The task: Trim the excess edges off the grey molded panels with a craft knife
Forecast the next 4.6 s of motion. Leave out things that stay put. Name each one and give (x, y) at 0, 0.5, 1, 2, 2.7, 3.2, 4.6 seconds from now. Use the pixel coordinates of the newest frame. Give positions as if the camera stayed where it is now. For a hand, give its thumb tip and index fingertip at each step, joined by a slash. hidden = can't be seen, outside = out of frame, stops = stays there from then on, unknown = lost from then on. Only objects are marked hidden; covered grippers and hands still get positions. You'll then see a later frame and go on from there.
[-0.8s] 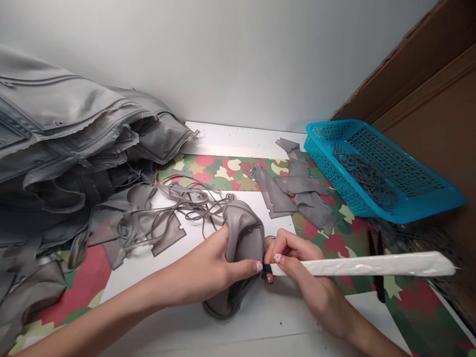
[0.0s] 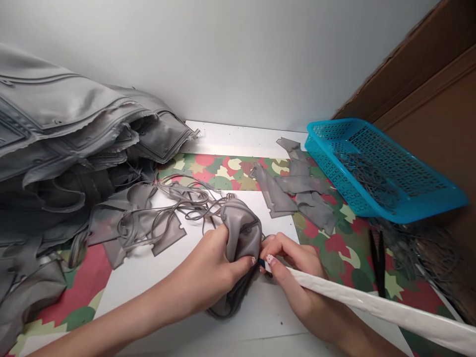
craft knife with long white wrapped handle: (350, 297) (349, 301) (362, 265) (362, 268) (364, 250) (347, 230) (316, 284)
grey molded panel: (238, 253) (238, 253) (220, 243) (216, 238) (223, 237) (232, 255) (231, 291)
left hand: (252, 252)/(251, 245) (244, 257)/(246, 249) (216, 242)/(219, 239) (231, 243)/(219, 243) (241, 245)/(225, 243) (257, 246)/(240, 249) (255, 260)/(247, 279)
right hand: (268, 255)/(271, 270) (270, 257)/(274, 271) (290, 234)/(291, 249) (298, 237)/(296, 251) (300, 233)/(306, 250) (319, 220)/(326, 233) (294, 313)/(284, 321)

